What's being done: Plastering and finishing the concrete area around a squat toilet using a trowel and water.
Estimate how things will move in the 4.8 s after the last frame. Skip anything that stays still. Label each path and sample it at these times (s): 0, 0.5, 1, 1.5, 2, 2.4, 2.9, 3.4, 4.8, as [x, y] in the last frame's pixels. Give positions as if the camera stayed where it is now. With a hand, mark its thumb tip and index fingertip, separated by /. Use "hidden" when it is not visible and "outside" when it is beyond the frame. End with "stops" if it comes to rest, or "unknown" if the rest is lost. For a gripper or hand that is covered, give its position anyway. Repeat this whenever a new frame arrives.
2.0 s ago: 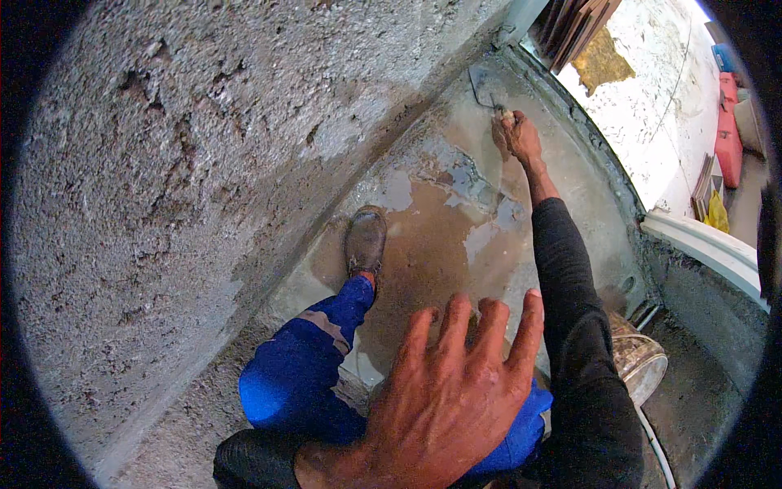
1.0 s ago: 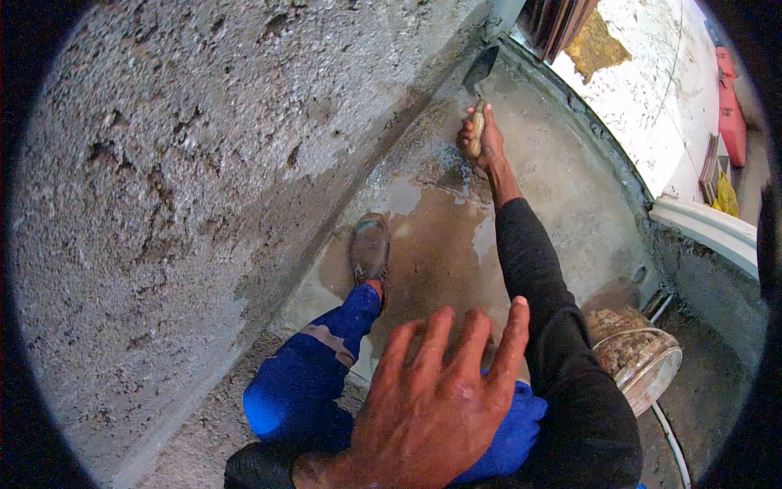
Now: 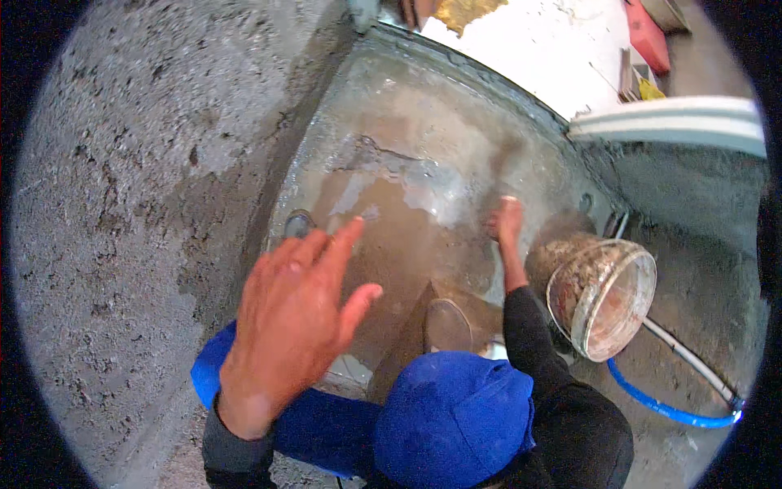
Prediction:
metal trowel with wooden handle: [503, 175] [514, 189] [540, 203] [369, 274] [408, 229] [414, 213] [381, 236] [369, 223] [276, 272]
left hand: [370, 296]/[354, 228] [323, 274]/[306, 223] [254, 341]/[231, 308] [239, 337]/[231, 316] [244, 345]/[233, 328] [389, 313]/[378, 296] [394, 256]/[396, 262] [379, 240]/[380, 247] [301, 293]/[296, 291]
right hand: [506, 197]/[503, 201] [510, 205]/[515, 212] [529, 220]/[537, 221] [408, 277]/[404, 261] [431, 254]/[439, 242] [434, 271]/[442, 250] [627, 284]/[627, 282] [595, 298]/[599, 277] [486, 214]/[499, 224]

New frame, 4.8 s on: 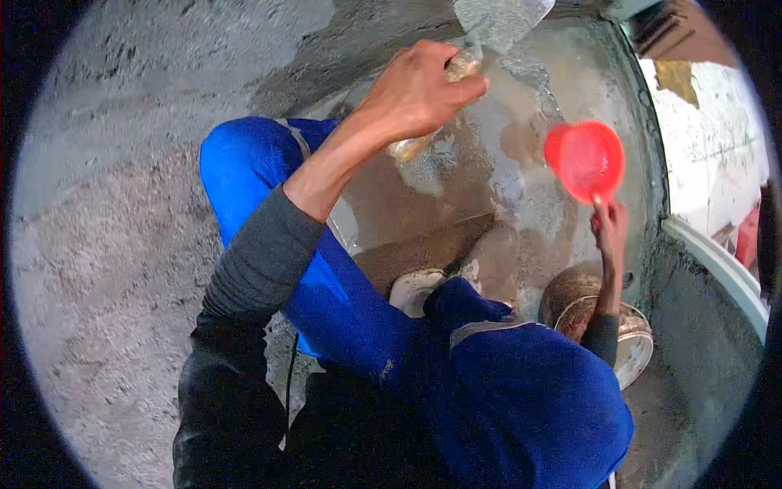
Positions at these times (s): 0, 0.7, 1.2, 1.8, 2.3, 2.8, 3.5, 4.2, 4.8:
metal trowel with wooden handle: [474, 51] [424, 68] [434, 70] [421, 60] [417, 49] [429, 44] [442, 32] [480, 37] outside
red plastic water scoop: [586, 163] [526, 113] [527, 126] [393, 204] [389, 222] [399, 203] [476, 153] [668, 342] [646, 368]
left hand: [482, 83]/[460, 85] [437, 96]/[419, 106] [443, 95]/[419, 102] [426, 88]/[404, 93] [421, 82]/[401, 84] [429, 79]/[405, 82] [434, 76]/[419, 78] [472, 79]/[453, 79] [533, 34]/[513, 40]
right hand: [596, 197]/[596, 215] [541, 135]/[560, 142] [540, 151]/[556, 157] [425, 217]/[434, 221] [402, 229]/[408, 231] [413, 206]/[413, 222] [492, 177]/[480, 171] [650, 364]/[633, 357] [583, 331]/[576, 335]

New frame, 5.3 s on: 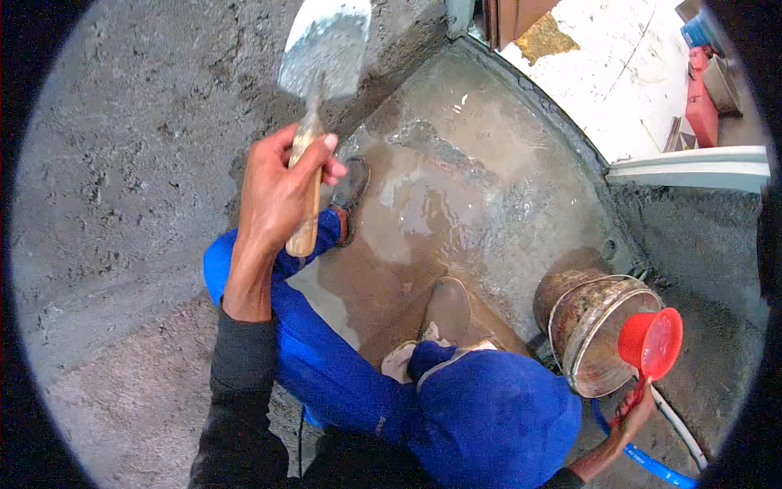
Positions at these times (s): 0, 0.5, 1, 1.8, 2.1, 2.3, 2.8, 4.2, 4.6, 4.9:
metal trowel with wooden handle: [315, 98] [362, 83] [350, 91] [345, 100] [352, 103] [355, 103] [349, 106] [397, 98] [404, 111] [393, 134]
red plastic water scoop: [650, 345] [556, 163] [507, 80] [529, 98] [553, 125] [570, 150] [598, 192] [650, 244] [690, 270] [661, 337]
left hand: [331, 134]/[331, 147] [378, 134]/[375, 147] [364, 154]/[360, 160] [363, 149]/[357, 162] [370, 149]/[368, 160] [373, 150]/[373, 160] [365, 145]/[365, 158] [396, 147]/[390, 154] [387, 140]/[394, 161] [387, 150]/[399, 169]
right hand: [652, 378]/[640, 380] [580, 198]/[574, 214] [519, 82]/[526, 101] [538, 103]/[545, 117] [562, 130]/[567, 144] [578, 156]/[582, 170] [604, 200]/[605, 214] [642, 252]/[650, 261] [662, 285]/[669, 291] [636, 349]/[634, 352]

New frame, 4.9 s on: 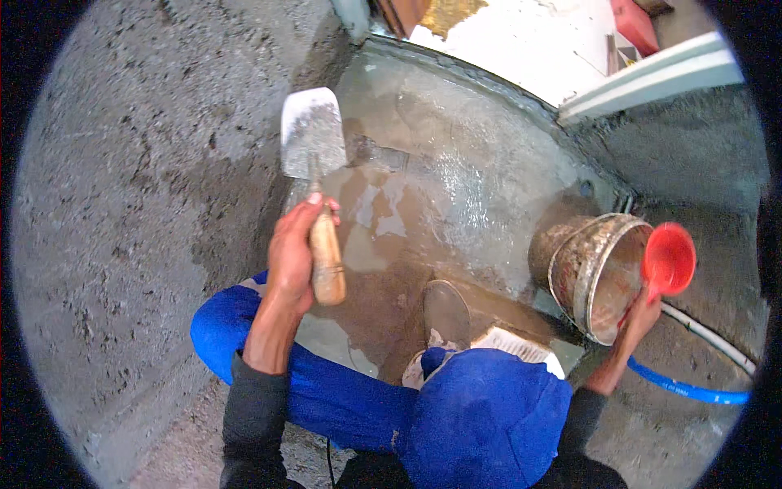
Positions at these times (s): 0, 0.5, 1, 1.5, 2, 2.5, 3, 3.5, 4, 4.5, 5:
metal trowel with wooden handle: [315, 177] [341, 185] [379, 138] [394, 130] [409, 140] [397, 86] [381, 75] [375, 87] [380, 116] [364, 129] [359, 116]
left hand: [315, 196]/[335, 208] [380, 217]/[377, 225] [383, 241]/[363, 212] [348, 249]/[332, 217] [400, 253]/[385, 209] [354, 242]/[332, 184] [320, 230]/[301, 181] [328, 229]/[309, 181] [337, 226]/[318, 180] [330, 226]/[310, 178] [319, 220]/[301, 174]
right hand: [646, 281]/[646, 284] [417, 268]/[423, 222] [380, 167]/[394, 165] [390, 151]/[401, 154] [416, 169]/[428, 167] [411, 111]/[418, 100] [400, 94]/[404, 80] [393, 105]/[397, 93] [389, 144]/[399, 132] [378, 152]/[388, 140] [376, 133]/[384, 121]

